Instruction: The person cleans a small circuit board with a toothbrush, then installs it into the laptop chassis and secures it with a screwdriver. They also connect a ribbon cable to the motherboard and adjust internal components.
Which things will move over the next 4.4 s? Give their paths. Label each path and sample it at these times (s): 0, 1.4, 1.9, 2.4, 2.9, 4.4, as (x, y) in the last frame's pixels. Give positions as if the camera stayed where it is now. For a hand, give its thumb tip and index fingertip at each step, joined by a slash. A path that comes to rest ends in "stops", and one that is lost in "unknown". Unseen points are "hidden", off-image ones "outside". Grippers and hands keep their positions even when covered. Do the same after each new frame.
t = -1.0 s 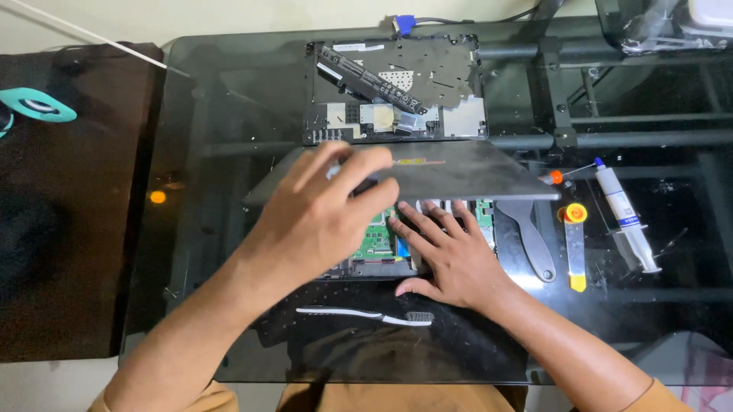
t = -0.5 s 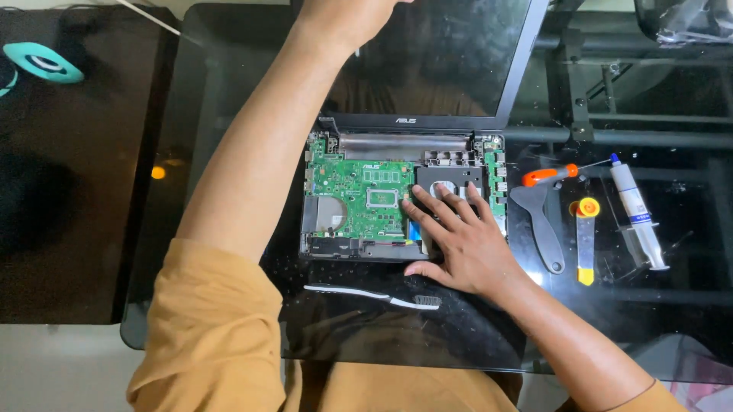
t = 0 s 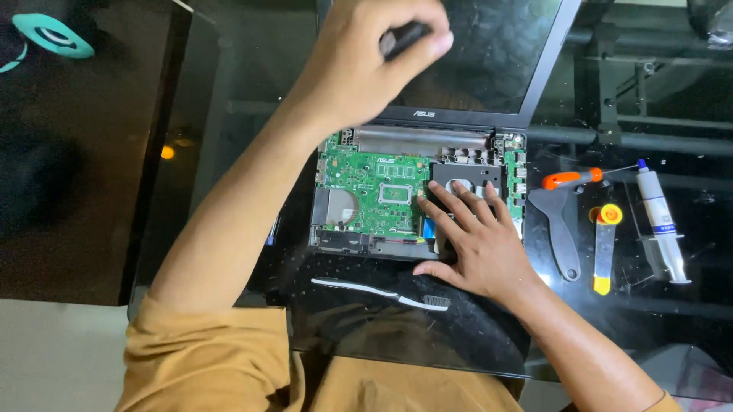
ASUS laptop screen lid: (452, 51) hidden hidden (446, 64) (434, 71) (434, 71)
small black and silver laptop component: (401, 40) hidden hidden (371, 40) (335, 249) (456, 202)
right hand: (411, 272)/(420, 199) (409, 267)/(408, 206) (406, 262)/(410, 204) (406, 272)/(408, 208) (396, 280)/(403, 208) (452, 210)/(465, 188)

